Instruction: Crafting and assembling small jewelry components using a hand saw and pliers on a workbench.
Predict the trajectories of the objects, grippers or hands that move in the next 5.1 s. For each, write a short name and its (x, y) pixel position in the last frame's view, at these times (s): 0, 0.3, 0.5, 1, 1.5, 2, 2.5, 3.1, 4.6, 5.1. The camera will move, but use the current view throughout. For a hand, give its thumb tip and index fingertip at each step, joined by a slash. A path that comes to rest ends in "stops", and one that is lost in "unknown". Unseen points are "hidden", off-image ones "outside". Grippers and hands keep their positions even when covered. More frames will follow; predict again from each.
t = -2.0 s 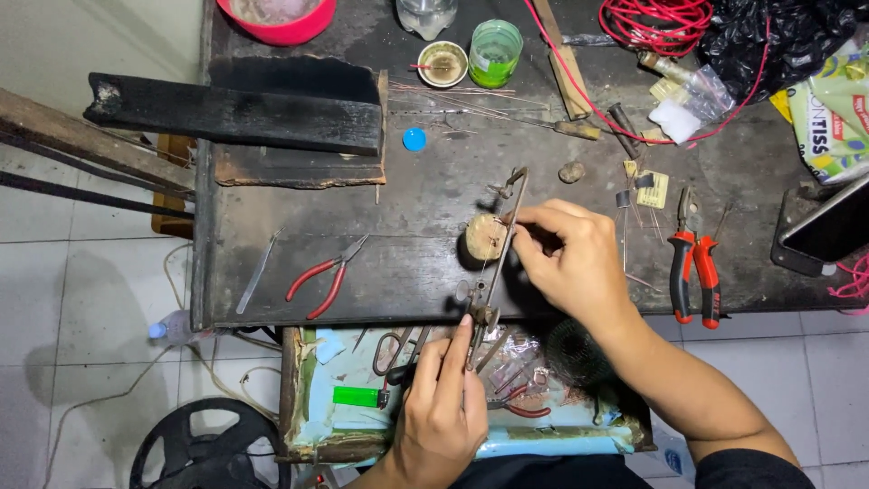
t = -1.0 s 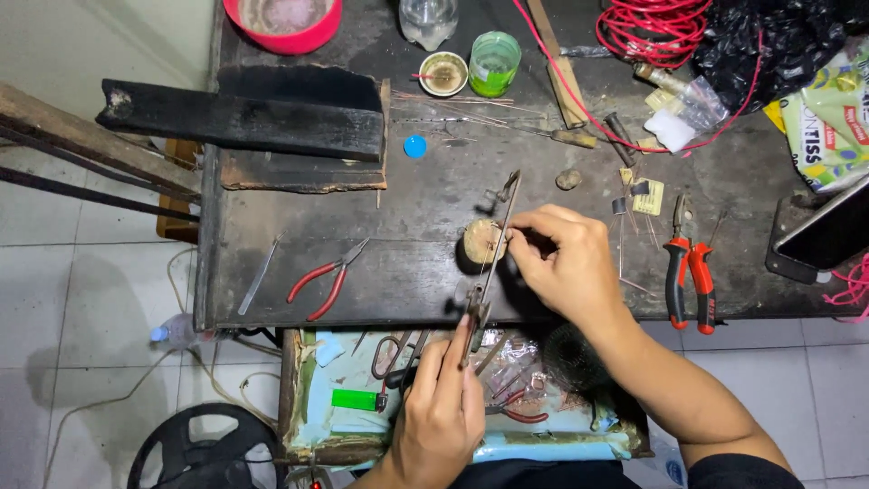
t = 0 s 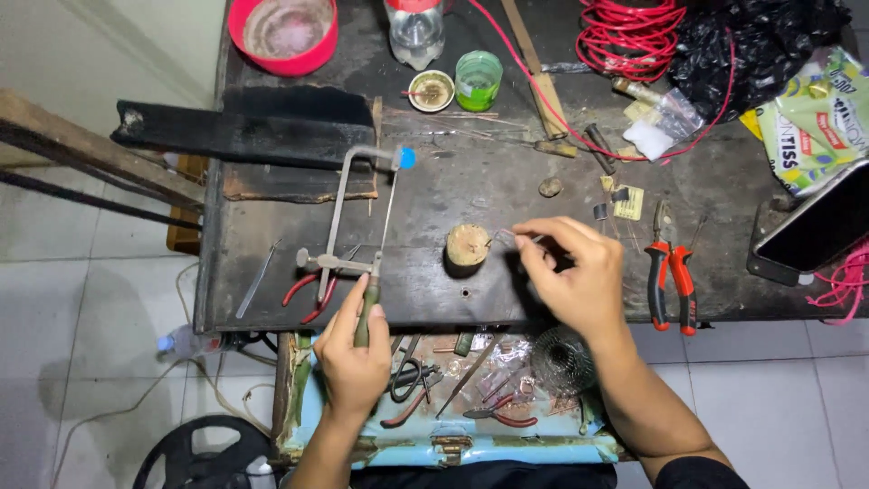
jeweler's saw with green handle: (357, 251) (366, 256) (377, 261) stops
thin copper rod: (513, 239) (531, 259) (535, 278) (531, 347) (505, 353) (486, 359) (487, 366) (482, 347) (436, 260) (447, 235)
ribbed clear glass dish: (562, 361) (562, 361) (562, 361) (562, 361) (562, 361) (562, 361) (562, 361) (562, 361) (565, 371) (547, 340)
left hand: (374, 309)/(364, 278) (377, 308)/(368, 279) (384, 309)/(377, 287) (506, 373)/(511, 337) (505, 381)/(512, 372) (495, 384)/(507, 370) (497, 383)/(509, 369) (494, 370)/(501, 352) (440, 293)/(421, 244) (509, 356)/(472, 281)
right hand: (523, 238)/(517, 231) (525, 257)/(522, 255) (528, 278)/(527, 271) (523, 311)/(524, 284) (510, 320)/(508, 296) (495, 319)/(493, 292) (495, 321)/(501, 296) (505, 304)/(502, 281) (546, 401)/(555, 333) (515, 360)/(561, 290)

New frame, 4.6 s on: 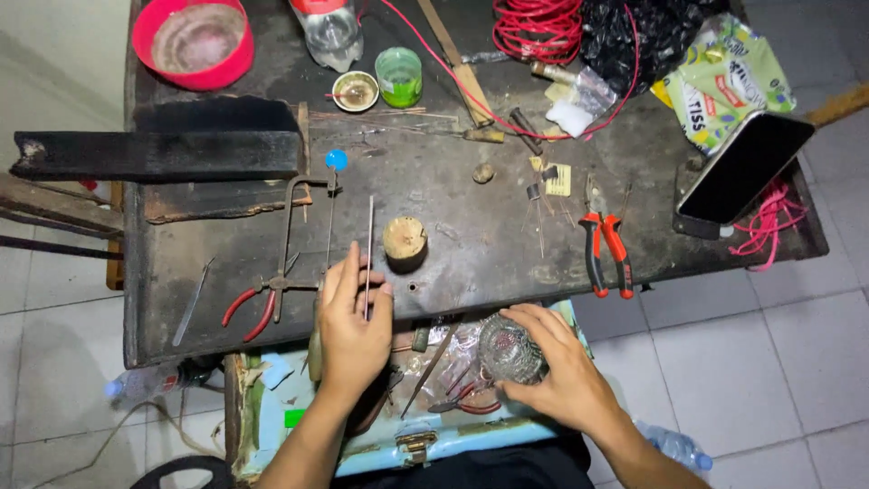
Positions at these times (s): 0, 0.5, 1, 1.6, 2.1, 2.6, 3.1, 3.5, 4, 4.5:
thin copper rod: (369, 255) (374, 229) stops
ribbed clear glass dish: (513, 349) (484, 319) (437, 302) (376, 296) (348, 290) (345, 289) (352, 287) (359, 288) (364, 288) (393, 296)
small clear zip bag: hidden hidden hidden hidden (435, 331) (435, 331) (435, 331) (435, 331) (441, 331) (477, 314)
slim pointed metal file: (429, 368) (429, 368) (429, 368) (429, 368) (429, 368) (429, 368) (429, 368) (424, 381) (416, 383) (416, 383)
left hand: (381, 289)/(354, 241) (453, 341)/(402, 270) (448, 342)/(394, 268) (413, 332)/(327, 269) (389, 322)/(294, 266) (391, 317)/(292, 270) (395, 316)/(295, 272) (398, 316)/(305, 271) (406, 319)/(310, 270) (431, 333)/(337, 269)
right hand: (500, 382)/(501, 313) (457, 344)/(494, 269) (425, 346)/(458, 258) (480, 336)/(480, 328) (456, 385)/(454, 372) (487, 321)/(514, 333) (457, 345)/(461, 315) (457, 355)/(461, 342) (446, 335)/(447, 331) (471, 327)/(493, 283)

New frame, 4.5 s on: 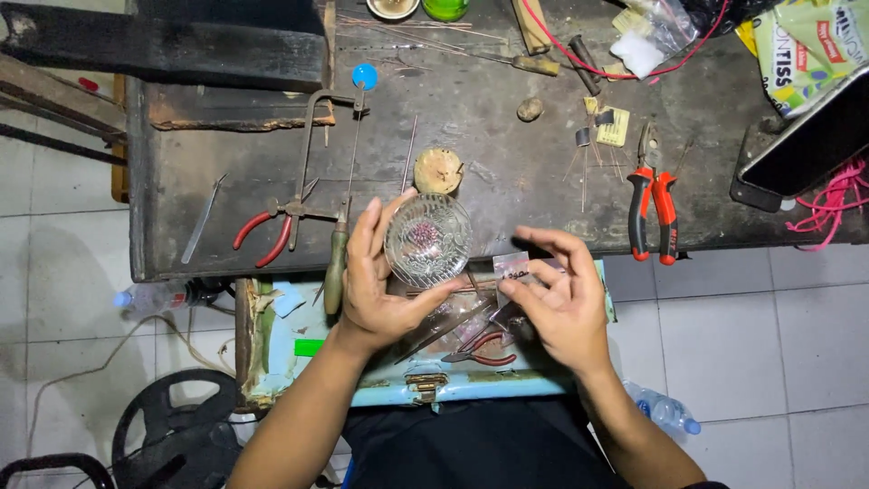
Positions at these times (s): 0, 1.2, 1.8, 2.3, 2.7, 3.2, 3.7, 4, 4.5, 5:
ribbed clear glass dish: (429, 240) (410, 235) (433, 246) (443, 251) (447, 253) stops
small clear zip bag: (512, 269) (475, 248) (474, 254) (471, 261) (467, 261) stops
left hand: (466, 284)/(371, 203) (455, 278)/(346, 195) (464, 283)/(403, 206) (471, 284)/(426, 211) (470, 283)/(438, 218) (468, 283)/(438, 218) (469, 286)/(442, 219) (468, 287)/(446, 223) stops
right hand: (504, 282)/(534, 237) (471, 238)/(475, 236) (467, 251)/(490, 239) (463, 265)/(466, 241) (461, 269)/(463, 236) (457, 270)/(461, 237) (454, 268)/(457, 238) (454, 274)/(449, 245) stops

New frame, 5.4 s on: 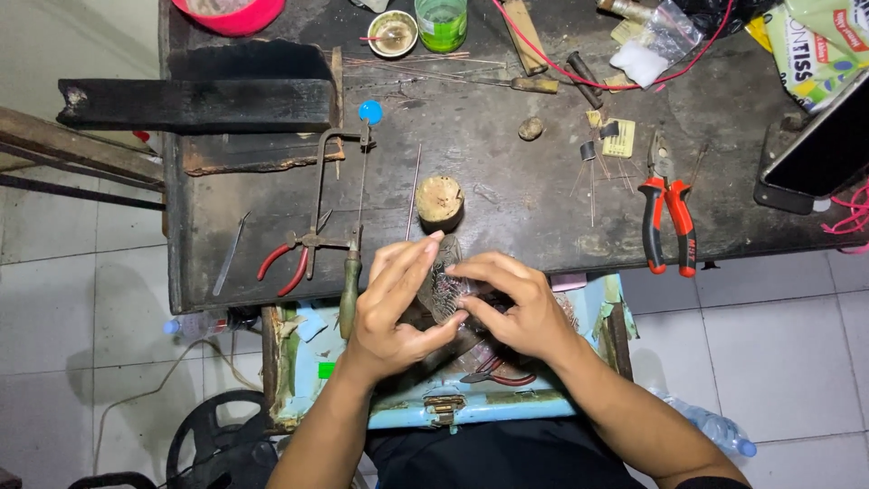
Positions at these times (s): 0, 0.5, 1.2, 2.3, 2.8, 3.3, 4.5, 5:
ribbed clear glass dish: (443, 280) (441, 281) (440, 282) (443, 280) (436, 281) (495, 279) hidden (637, 104)
small clear zip bag: (467, 288) (464, 289) (462, 294) (464, 294) (470, 285) (589, 263) (525, 307) (491, 312)
left hand: (467, 310)/(437, 245) (462, 309)/(440, 249) (462, 309)/(438, 250) (464, 307)/(443, 254) (464, 309)/(420, 254) (522, 324)/(475, 226) (410, 380)/(414, 371) (437, 369)/(442, 373)
right hand: (455, 297)/(447, 271) (451, 300)/(445, 271) (453, 303)/(443, 279) (455, 300)/(450, 285) (462, 297)/(464, 260) (573, 269)/(604, 232) (519, 315)/(538, 285) (494, 320)/(497, 287)

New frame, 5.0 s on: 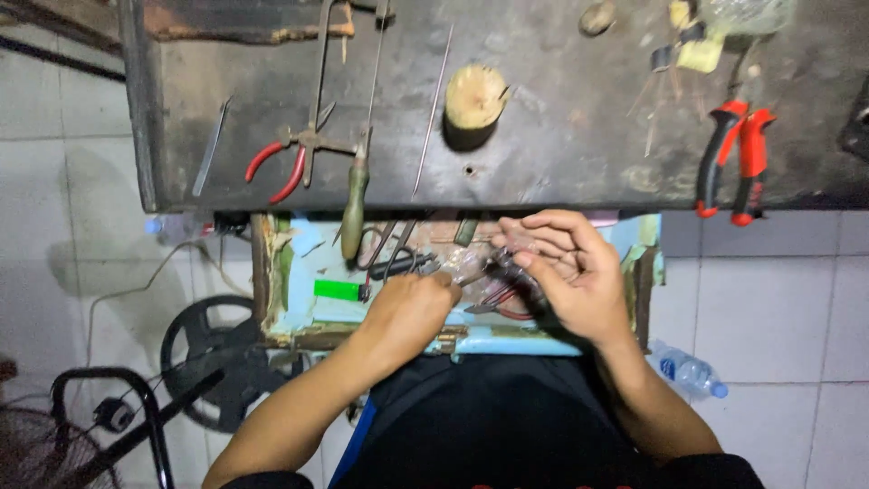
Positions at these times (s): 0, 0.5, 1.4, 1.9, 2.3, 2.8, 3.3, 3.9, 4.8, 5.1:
small clear zip bag: (516, 244) (546, 175) (519, 196) (505, 201) (509, 192) (510, 207) (511, 221) (505, 211) (496, 208) (496, 207)
left hand: (440, 298)/(445, 302) (488, 250)/(485, 251) (501, 211)/(491, 205) (488, 202)/(482, 206) (487, 201)/(481, 204) (491, 202)/(485, 206) (486, 199)/(486, 202) (483, 201)/(491, 210) (487, 204)/(484, 208) (486, 201)/(479, 201)
right hand: (517, 255)/(527, 217) (547, 183)/(550, 147) (504, 207)/(524, 182) (503, 208)/(521, 190) (510, 199)/(524, 207) (502, 206)/(538, 226) (489, 220)/(552, 209) (483, 210)/(525, 197) (488, 212)/(491, 203) (489, 209)/(489, 200)

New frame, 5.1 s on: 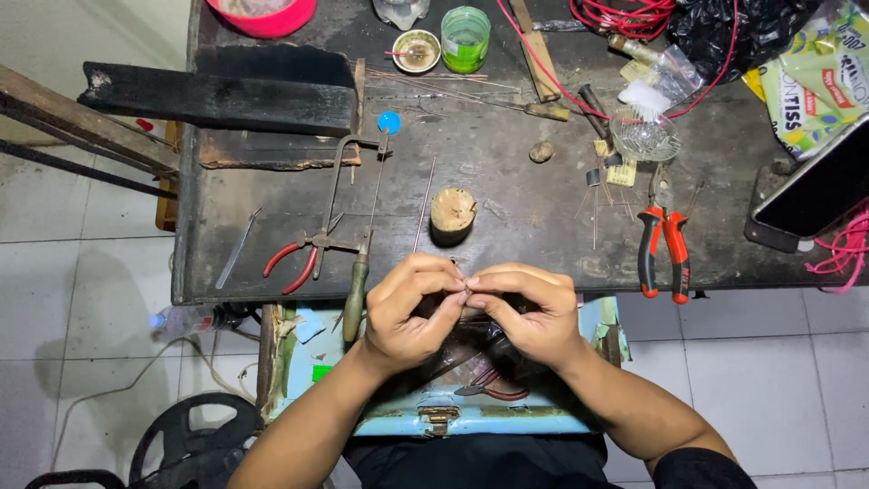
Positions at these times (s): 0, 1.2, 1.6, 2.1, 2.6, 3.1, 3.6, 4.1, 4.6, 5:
small clear zip bag: (474, 291) (487, 283) (483, 281) (478, 287) (486, 292) (486, 291) (488, 289) (483, 286) (484, 278) (486, 276)
right hand: (469, 293)/(469, 286) (476, 284)/(476, 271) (485, 285)/(462, 255) (475, 289)/(464, 265) (471, 285)/(486, 284) (478, 284)/(490, 281) (475, 282)/(490, 275) (469, 281)/(484, 272) (480, 278)/(491, 270) (490, 270)/(500, 255)

